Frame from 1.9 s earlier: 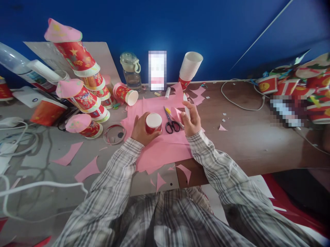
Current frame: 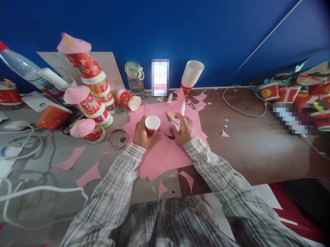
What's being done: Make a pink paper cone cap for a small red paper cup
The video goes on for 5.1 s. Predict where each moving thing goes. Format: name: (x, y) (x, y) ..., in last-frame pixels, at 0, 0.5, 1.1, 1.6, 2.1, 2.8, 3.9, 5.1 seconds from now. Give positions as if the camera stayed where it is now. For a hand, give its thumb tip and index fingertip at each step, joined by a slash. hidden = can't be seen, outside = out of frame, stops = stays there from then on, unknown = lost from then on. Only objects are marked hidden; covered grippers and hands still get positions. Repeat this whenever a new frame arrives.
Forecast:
white marker with yellow end: (181, 116) (184, 115) (172, 111) (155, 113) (125, 119) (108, 118) (130, 136) (171, 102)
yellow marker cap: (159, 100) (159, 100) (159, 100) (159, 100) (159, 100) hidden (153, 112) hidden
left hand: (160, 133)/(147, 115) (160, 133)/(148, 115) (144, 126)/(143, 116) (140, 124)/(149, 117) (122, 115)/(133, 118) (126, 116)/(137, 123) (144, 123)/(154, 130) (153, 133)/(143, 112)
right hand: (170, 127)/(172, 114) (171, 125)/(177, 110) (171, 116)/(169, 105) (152, 145)/(138, 134) (163, 120)/(153, 113) (151, 97)/(153, 98) (142, 106)/(152, 104) (177, 109)/(176, 105)

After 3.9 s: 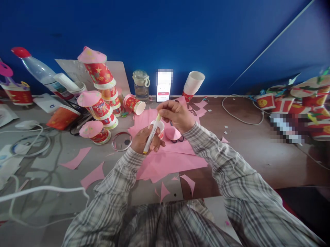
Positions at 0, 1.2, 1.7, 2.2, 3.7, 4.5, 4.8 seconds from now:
pink paper cone: (173, 133) (173, 133) (173, 133) (174, 133) (184, 117) (176, 120) (175, 120)
white marker with yellow end: (152, 134) (176, 108) (178, 109) stops
left hand: (151, 126)/(159, 133) (158, 136)/(149, 116) (164, 137)/(155, 119) (163, 136)/(155, 121) (162, 134)/(151, 119) stops
right hand: (150, 111)/(158, 109) (179, 114)/(178, 111) (180, 114)/(180, 111) (174, 132)/(171, 128) (182, 113)/(185, 120) (179, 123)/(178, 120) (181, 128)/(178, 124)

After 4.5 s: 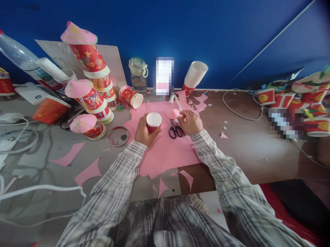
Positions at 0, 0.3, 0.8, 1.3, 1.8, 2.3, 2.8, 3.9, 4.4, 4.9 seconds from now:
pink paper cone: (176, 114) (175, 114) (167, 113) (167, 113) (167, 113) (167, 113) (167, 113) (167, 113) (162, 110) (163, 114)
white marker with yellow cap: hidden hidden (180, 122) (179, 138) (177, 139) (183, 117) (180, 119) (179, 119) hidden hidden
left hand: (161, 129)/(149, 113) (161, 129)/(150, 112) (161, 129)/(148, 112) (167, 137)/(173, 132) (165, 134)/(170, 131) (157, 127)/(143, 109) (159, 129)/(149, 112) stops
right hand: (178, 118)/(177, 115) (180, 123)/(177, 119) (184, 125)/(178, 125) (176, 140)/(171, 139) (177, 142)/(166, 137) (179, 123)/(180, 118) (180, 124)/(179, 118) (176, 120)/(174, 117) (164, 111)/(160, 108) (167, 106)/(171, 108)

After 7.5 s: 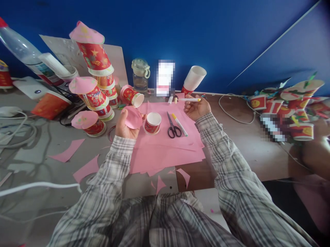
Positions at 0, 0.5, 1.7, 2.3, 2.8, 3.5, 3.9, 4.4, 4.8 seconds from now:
pink paper cone: (133, 118) (144, 122) (171, 138) (171, 139) (168, 139) (170, 142) (168, 143) (165, 142) (169, 143)
white marker with yellow end: (189, 100) (201, 103) (183, 98) (186, 97) (177, 95) (173, 98) (180, 96) (183, 97) (182, 112)
left hand: (126, 108)/(133, 107) (135, 112)/(146, 110) (175, 139)/(177, 137) stops
right hand: (191, 93)/(187, 97) (195, 100)/(198, 103) (176, 98)/(176, 98) (183, 91)/(183, 96) (173, 103)/(172, 95) (178, 108)/(169, 104) (176, 103)/(174, 96) (180, 105)/(176, 96) (174, 111)/(173, 111)

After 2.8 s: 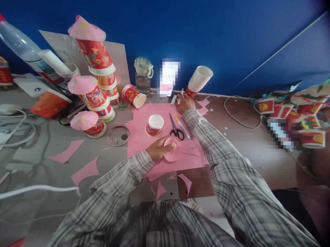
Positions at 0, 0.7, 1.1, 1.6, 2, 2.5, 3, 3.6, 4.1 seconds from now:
white marker with yellow end: (181, 97) (176, 99) (184, 98) (187, 98) (185, 114) (186, 115) (185, 111) (180, 106) hidden
right hand: (176, 104)/(175, 96) (181, 110)/(172, 105) (179, 105)/(177, 96) (183, 107)/(179, 97) (177, 113)/(176, 112) (179, 114)/(177, 115) (181, 111)/(178, 107) (176, 112)/(176, 101) (169, 105)/(167, 104)

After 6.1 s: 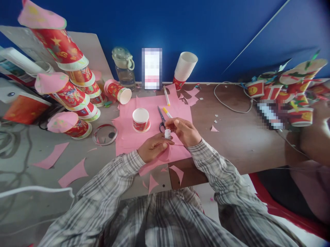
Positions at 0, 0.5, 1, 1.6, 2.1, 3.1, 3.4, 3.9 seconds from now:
pink paper cone: (165, 151) (165, 151) (154, 142) (153, 143) (155, 143) (154, 145) (154, 143) (154, 142)
white glue stick: (168, 133) (167, 133) (157, 124) (156, 124) (159, 126) (158, 128) (157, 126) (157, 125)
left hand: (167, 144)/(174, 144) (167, 144)/(174, 143) (152, 132)/(161, 126) (152, 132)/(161, 127) (154, 134)/(163, 129) (155, 135)/(164, 129) (153, 132)/(161, 127) (154, 131)/(161, 126)
right hand: (170, 119)/(166, 125) (167, 120)/(170, 126) (164, 125)/(162, 133) (163, 128)/(164, 130) (159, 124)/(163, 135) (157, 125)/(164, 140) (161, 130)/(163, 134) (163, 129)/(158, 129)

